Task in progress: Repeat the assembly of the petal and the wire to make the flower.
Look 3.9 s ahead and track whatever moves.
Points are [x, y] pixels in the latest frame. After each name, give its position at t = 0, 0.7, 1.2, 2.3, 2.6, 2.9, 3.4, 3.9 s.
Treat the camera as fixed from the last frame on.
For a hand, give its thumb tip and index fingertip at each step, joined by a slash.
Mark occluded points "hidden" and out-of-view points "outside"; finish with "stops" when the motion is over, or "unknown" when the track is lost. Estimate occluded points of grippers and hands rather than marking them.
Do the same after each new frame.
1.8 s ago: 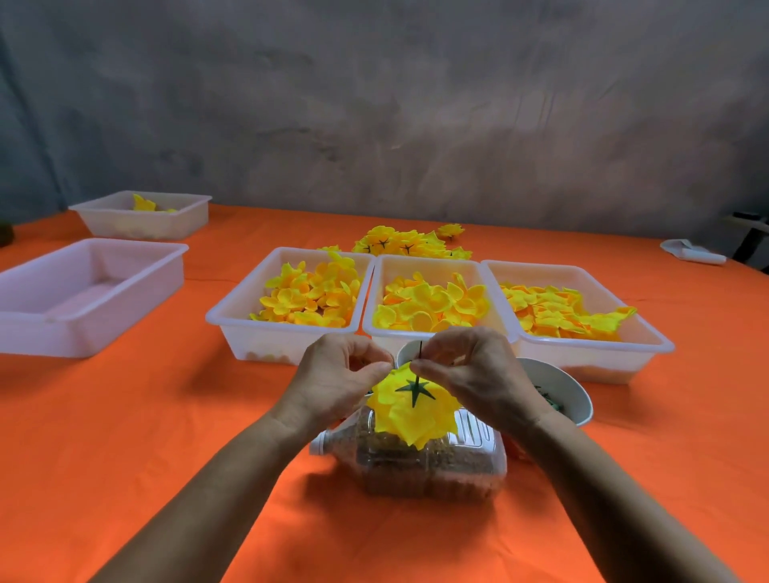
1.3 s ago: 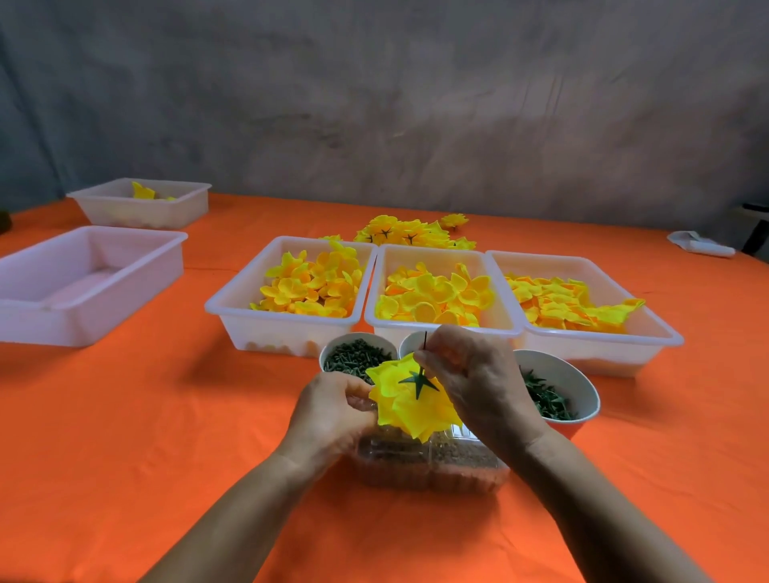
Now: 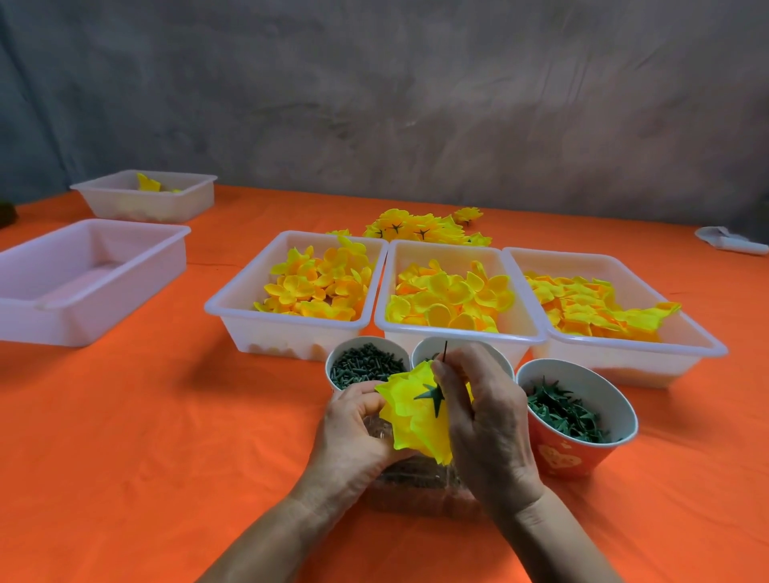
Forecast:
yellow artificial rose: [421, 410] [430, 415] [430, 415] [440, 355] [446, 332] [502, 295] [509, 286] [485, 297]
left hand: [431, 448]/[410, 413] [436, 444]/[429, 403] [429, 438]/[423, 405] [438, 425]/[431, 402] [445, 419]/[435, 405] [444, 413]/[441, 404] [454, 288]/[443, 285] [475, 279]/[458, 249]
right hand: [438, 362]/[442, 379] [429, 403]/[432, 393] [430, 396]/[432, 392] [441, 319]/[443, 322] [459, 297]/[456, 309] [509, 290]/[503, 284] [507, 299]/[485, 295] [486, 309]/[473, 281]

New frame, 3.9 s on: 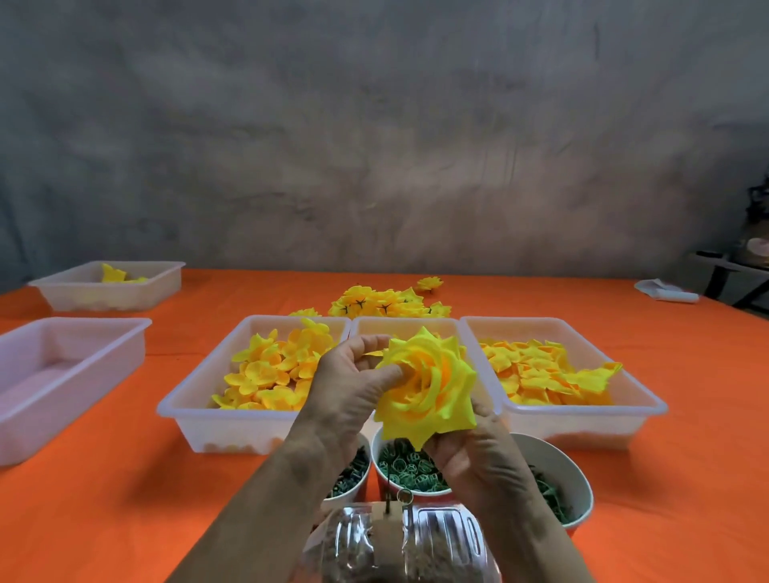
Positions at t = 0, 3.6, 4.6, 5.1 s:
yellow artificial rose: [425, 386] [425, 392] [412, 403] [412, 401]
left hand: [415, 368]/[398, 340] [383, 369]/[375, 400] [409, 421]/[394, 423] [382, 394]/[370, 400]
right hand: [425, 399]/[412, 371] [410, 407]/[408, 407] unknown

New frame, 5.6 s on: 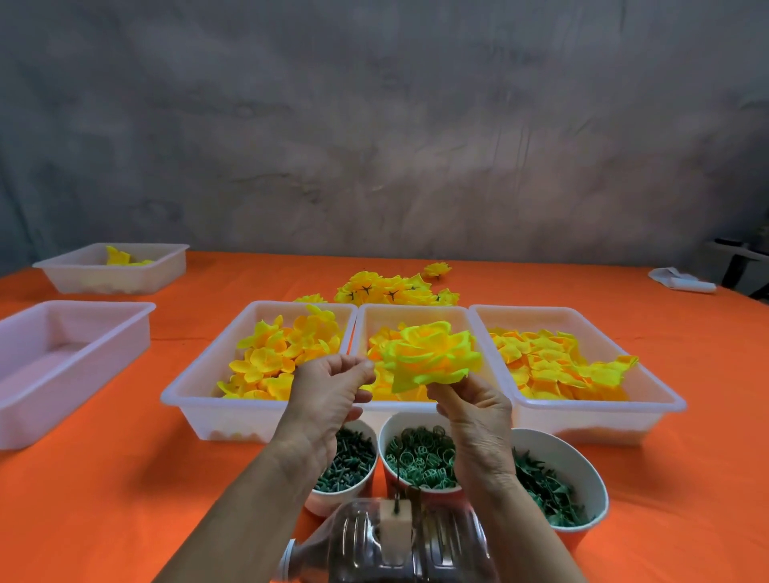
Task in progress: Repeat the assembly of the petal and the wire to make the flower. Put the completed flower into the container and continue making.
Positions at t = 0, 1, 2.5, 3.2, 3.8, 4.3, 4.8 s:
yellow artificial rose: [430, 356] [429, 255] [432, 290] stops
left hand: [371, 360]/[372, 364] [362, 356]/[365, 358] [290, 386]/[285, 387] [315, 353]/[320, 349] [310, 372]/[296, 371] [292, 378]/[291, 387] [309, 345]/[308, 343]
right hand: [424, 375]/[426, 370] [416, 272]/[419, 270] [350, 334]/[341, 335] [300, 336]/[307, 346] [313, 342]/[320, 344] [309, 356]/[307, 354] [317, 352]/[314, 341]

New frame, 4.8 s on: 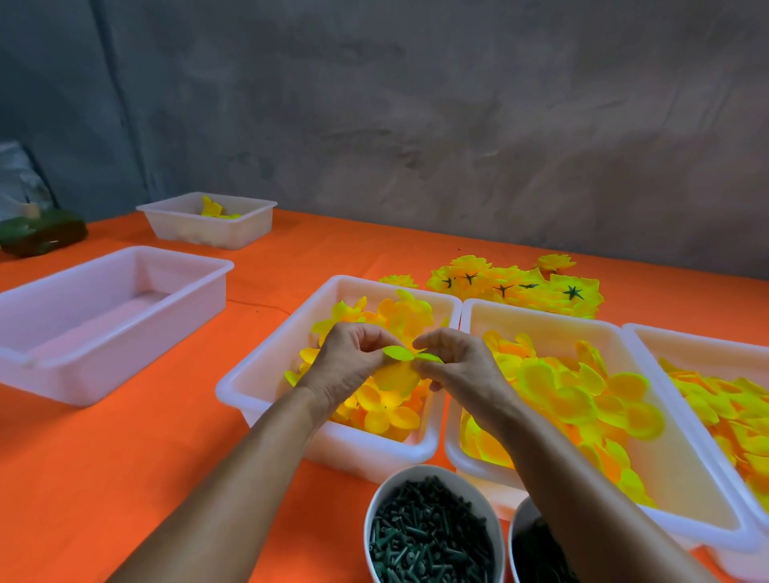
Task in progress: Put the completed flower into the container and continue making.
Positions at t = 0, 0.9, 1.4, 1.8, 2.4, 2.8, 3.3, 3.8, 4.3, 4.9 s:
yellow four-lobed fabric petals: [401, 369] [373, 389] [396, 362] [417, 346] [458, 318] [396, 350] [391, 345] [386, 349] [396, 376] [398, 368]
left hand: [403, 351]/[404, 350] [332, 341]/[337, 339] [406, 338]/[392, 331] [402, 341]/[393, 335] [367, 382]/[380, 372] [397, 331]/[397, 337] [386, 319]/[389, 325] [385, 331]/[384, 334] [405, 345]/[397, 350] [404, 332]/[393, 345]
right hand: [411, 362]/[409, 346] [391, 371]/[380, 366] [413, 354]/[413, 353] [435, 339]/[434, 340] [482, 322]/[479, 317] [414, 336]/[415, 337] [411, 328]/[412, 329] [399, 329]/[400, 328] [391, 340]/[399, 352] [402, 331]/[405, 340]

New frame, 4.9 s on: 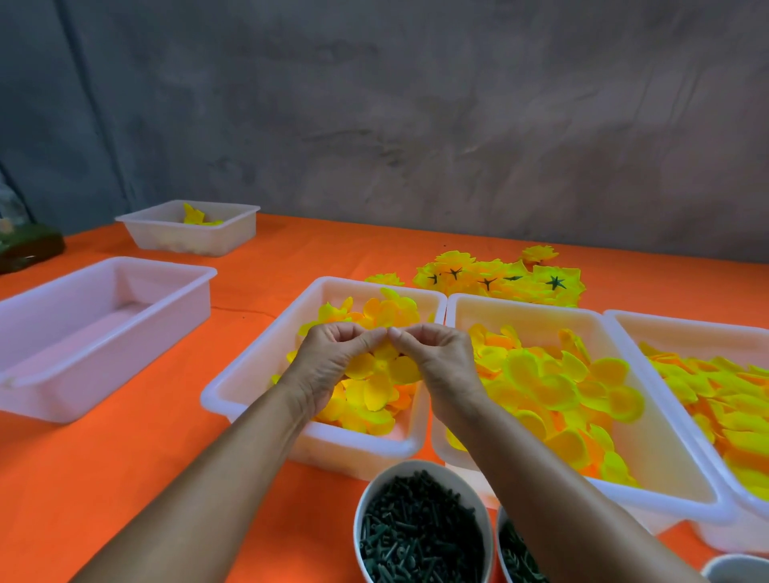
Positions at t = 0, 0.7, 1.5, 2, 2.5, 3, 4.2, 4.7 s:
yellow four-lobed fabric petals: [382, 365] [389, 350] [394, 355] [400, 346] [398, 349] [398, 331] [401, 334] [393, 335]
left hand: [387, 330]/[377, 343] [383, 321]/[382, 336] [376, 334]/[373, 347] [392, 342]/[375, 356] [383, 343]/[369, 343] [390, 338]/[376, 340] [381, 341]/[378, 346] [378, 345]/[369, 350]
right hand: [385, 328]/[388, 338] [396, 321]/[395, 337] [381, 341]/[385, 335] [394, 330]/[401, 332] [388, 330]/[389, 327] [406, 347]/[411, 340] [386, 356]/[391, 346] [405, 345]/[400, 354]

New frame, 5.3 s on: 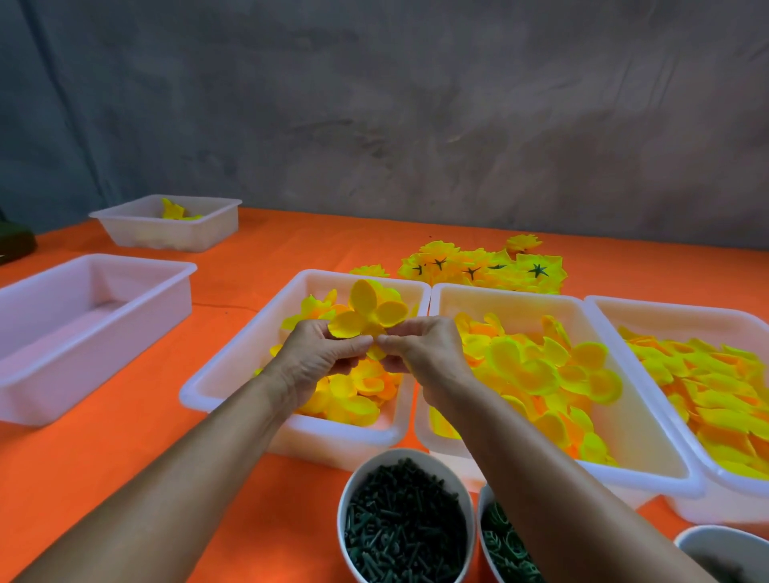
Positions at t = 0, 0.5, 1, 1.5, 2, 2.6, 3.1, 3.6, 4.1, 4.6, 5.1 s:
yellow four-lobed fabric petals: [368, 317] [373, 318] [377, 318] [379, 319] [375, 333] [374, 341] [370, 351] [366, 352] [353, 344] [361, 340] [375, 354]
left hand: [372, 342]/[368, 341] [375, 347]/[374, 340] [382, 347]/[379, 342] [386, 333]/[376, 339] [362, 314]/[362, 314] [359, 320]/[358, 318] [373, 330]/[374, 328] [369, 331]/[368, 330] [358, 318]/[372, 328] [361, 322]/[359, 321] [379, 338]/[370, 328]
right hand: [374, 338]/[380, 338] [377, 352]/[375, 343] [384, 346]/[377, 339] [389, 339]/[385, 350] [393, 317]/[388, 327] [394, 321]/[383, 328] [384, 327]/[384, 343] [382, 330]/[379, 336] [367, 342]/[368, 348] [373, 329]/[385, 342] [391, 329]/[389, 351]

